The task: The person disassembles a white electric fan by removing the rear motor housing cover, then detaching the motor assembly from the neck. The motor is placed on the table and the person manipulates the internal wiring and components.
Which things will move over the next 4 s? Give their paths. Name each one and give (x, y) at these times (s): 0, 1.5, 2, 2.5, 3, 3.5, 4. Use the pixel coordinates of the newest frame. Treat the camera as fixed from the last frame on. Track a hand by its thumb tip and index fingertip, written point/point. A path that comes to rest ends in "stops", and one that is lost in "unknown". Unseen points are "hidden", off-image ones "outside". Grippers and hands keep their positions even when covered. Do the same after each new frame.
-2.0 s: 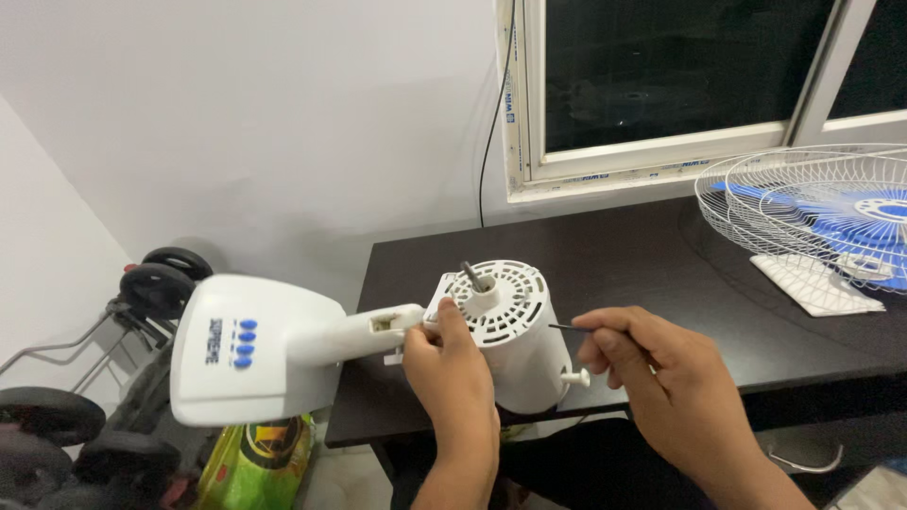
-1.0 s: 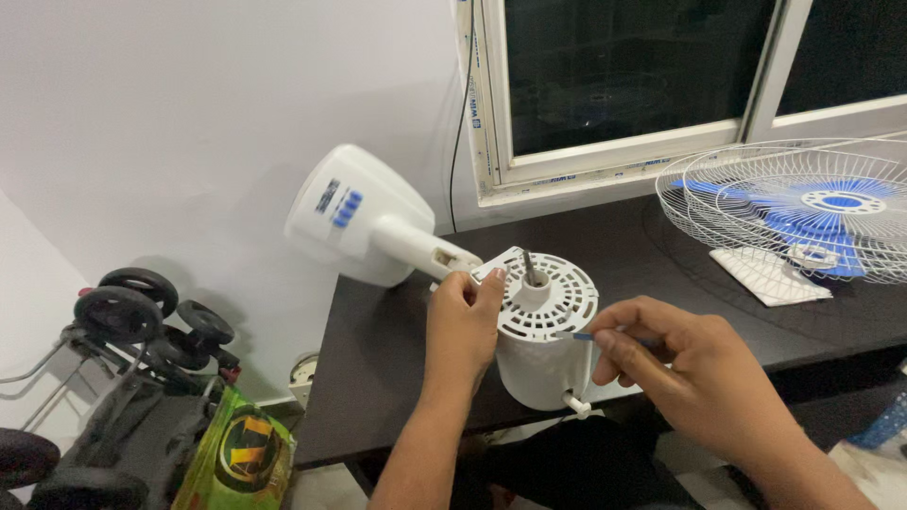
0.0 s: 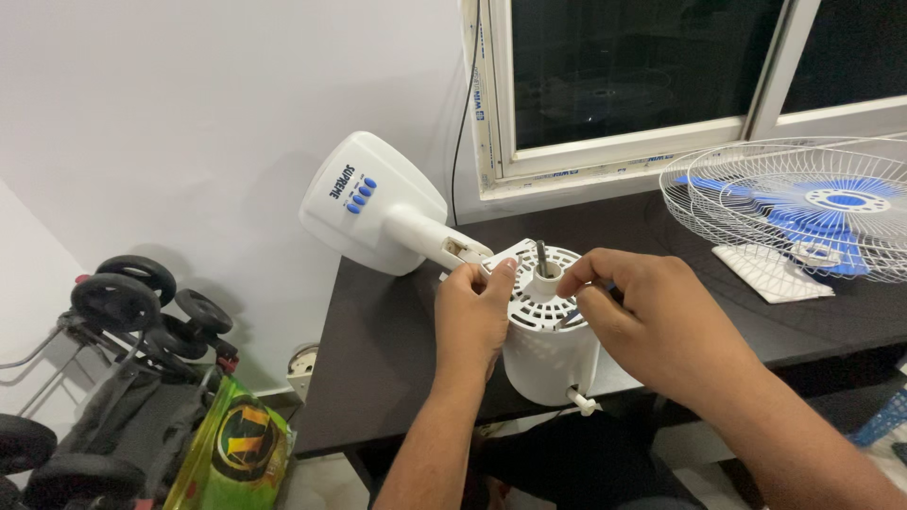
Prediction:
right hand: (579, 295)/(569, 295) (557, 276)/(551, 298) (551, 283)/(547, 300) (575, 290)/(563, 305) (593, 302)/(579, 305) (594, 312)/(590, 323) (586, 310)/(593, 322)

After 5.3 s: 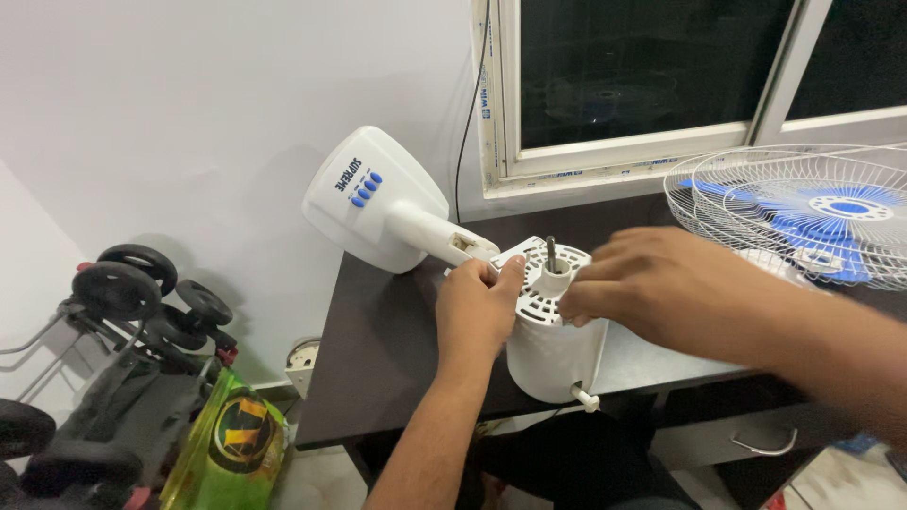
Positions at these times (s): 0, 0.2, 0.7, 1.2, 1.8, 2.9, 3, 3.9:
left hand: (521, 261)/(507, 301) (523, 260)/(505, 302) (528, 269)/(516, 287) (553, 323)/(523, 268) (569, 335)/(510, 269) (579, 337)/(503, 273) (580, 338)/(502, 268) (575, 330)/(517, 271)
right hand: (595, 319)/(562, 313) (595, 335)/(580, 311) (578, 333)/(589, 319) (585, 327)/(599, 311) (593, 321)/(599, 307) (604, 299)/(592, 295) (613, 272)/(618, 263) (612, 340)/(603, 311)

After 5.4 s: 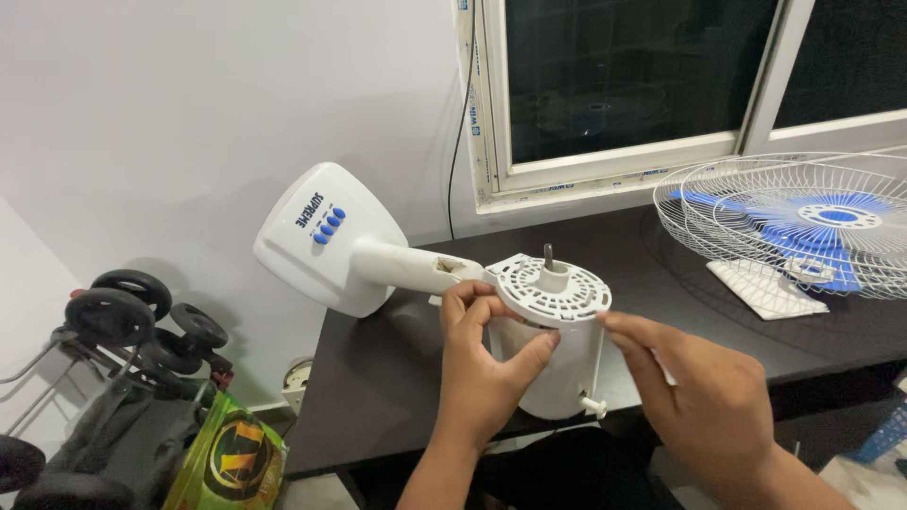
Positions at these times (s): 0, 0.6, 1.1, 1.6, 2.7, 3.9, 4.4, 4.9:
white table fan body with motor: (425, 271) (436, 272) (446, 269) (425, 279) (444, 275) (447, 264) (447, 261) (443, 258)
round white slotted motor cover: (551, 289) (553, 292) (561, 285) (557, 303) (567, 313) (559, 318) stops
thin blue pry tool: hidden hidden hidden hidden hidden hidden (645, 274) (619, 271)
left hand: (553, 344)/(523, 324) (550, 335)/(525, 323) (542, 323)/(490, 295) (546, 355)/(531, 256) (599, 352)/(541, 275) (594, 359)/(529, 271) (591, 362)/(523, 274) (590, 364)/(522, 270)
right hand: (613, 344)/(615, 319) (630, 317)/(586, 293) (566, 383)/(561, 317) (569, 400)/(558, 322) (552, 405)/(556, 325) (561, 416)/(564, 325) (663, 274)/(628, 270) (614, 270)/(609, 261)

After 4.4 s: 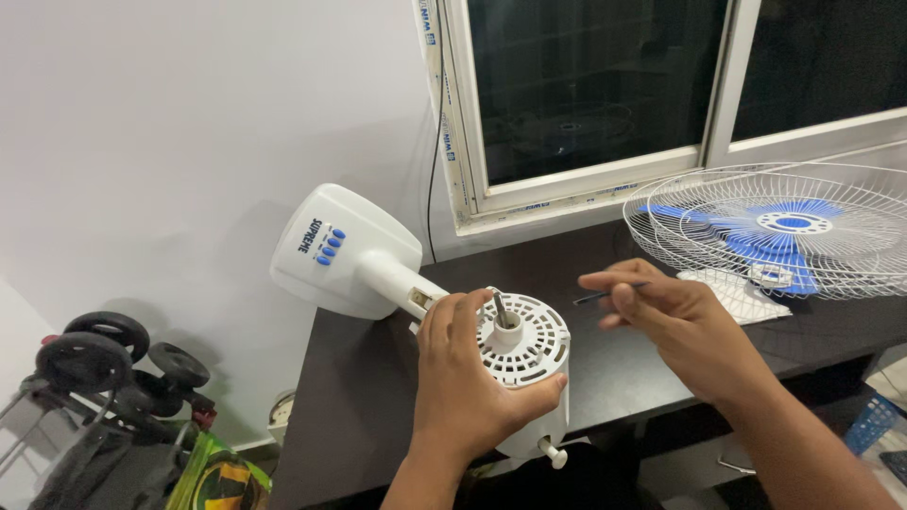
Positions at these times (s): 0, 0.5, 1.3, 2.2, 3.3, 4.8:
round white slotted motor cover: (516, 337) (514, 339) (514, 341) (533, 344) (537, 338) (377, 354)
thin blue pry tool: (602, 293) (576, 292) (568, 302) (584, 328) (621, 374) hidden
left hand: (552, 384)/(484, 298) (551, 386)/(482, 295) (555, 384)/(487, 300) (575, 385)/(506, 305) (577, 381)/(509, 309) (346, 365)/(378, 340)
right hand: (618, 293)/(587, 290) (570, 292)/(567, 282) (559, 298)/(561, 288) (589, 303)/(588, 302) (609, 372)/(591, 367) (500, 400)/(548, 301)

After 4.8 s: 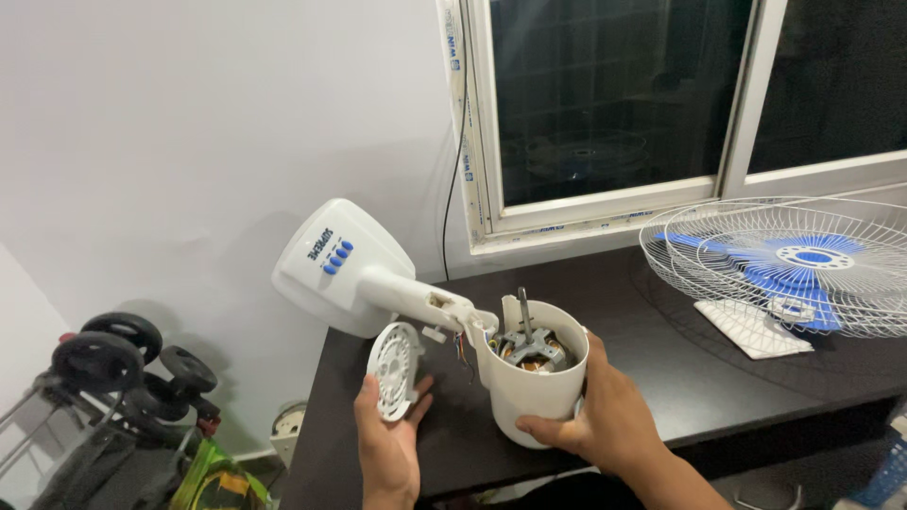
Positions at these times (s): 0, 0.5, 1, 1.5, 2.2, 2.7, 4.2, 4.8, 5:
white table fan body with motor: (424, 300) (419, 302) (426, 296) (382, 299) (393, 316) (397, 323) (422, 334) stops
round white slotted motor cover: (395, 370) (395, 374) (393, 334) (411, 309) (438, 323) (454, 333) (471, 358) (459, 347) (461, 350)
left hand: (365, 380)/(396, 356) (335, 386)/(394, 352) (363, 346)/(383, 321) (388, 322)/(416, 308) (412, 330)/(438, 319) (426, 337)/(454, 333) (426, 347)/(456, 342) (416, 351)/(453, 345) (417, 353)/(456, 345)
right hand: (519, 423)/(569, 324) (526, 419)/(566, 320) (525, 421)/(565, 321) (534, 432)/(565, 319) (571, 394)/(577, 313) (593, 371)/(582, 320) (607, 343)/(612, 335) (599, 344)/(606, 344) (600, 344)/(605, 345)

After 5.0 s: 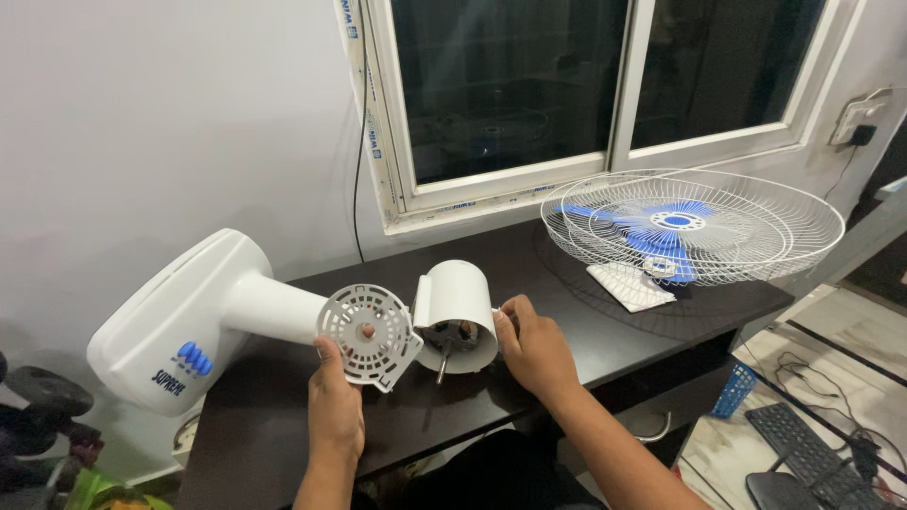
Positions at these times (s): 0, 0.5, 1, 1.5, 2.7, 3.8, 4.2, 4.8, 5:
white table fan body with motor: (306, 316) (306, 316) (306, 316) (306, 316) (327, 321) (313, 325) (304, 301) (308, 279) (308, 290)
round white slotted motor cover: (367, 333) (374, 342) (381, 336) (454, 329) (662, 239) (616, 223) stops
left hand: (316, 340)/(361, 328) (330, 341)/(363, 338) (336, 342)/(371, 348) (318, 364)/(358, 361) (351, 348)/(359, 361) (353, 326)/(364, 332) (347, 301)/(365, 308) (366, 275)/(368, 281) (368, 291)/(374, 291)
right hand: (498, 311)/(504, 312) (497, 314)/(505, 328) (427, 379)/(429, 374) (502, 323)/(490, 330) (693, 236)/(685, 254) (556, 320)/(560, 293) (554, 307)/(555, 289) (547, 269)/(552, 249) (538, 275)/(541, 258)

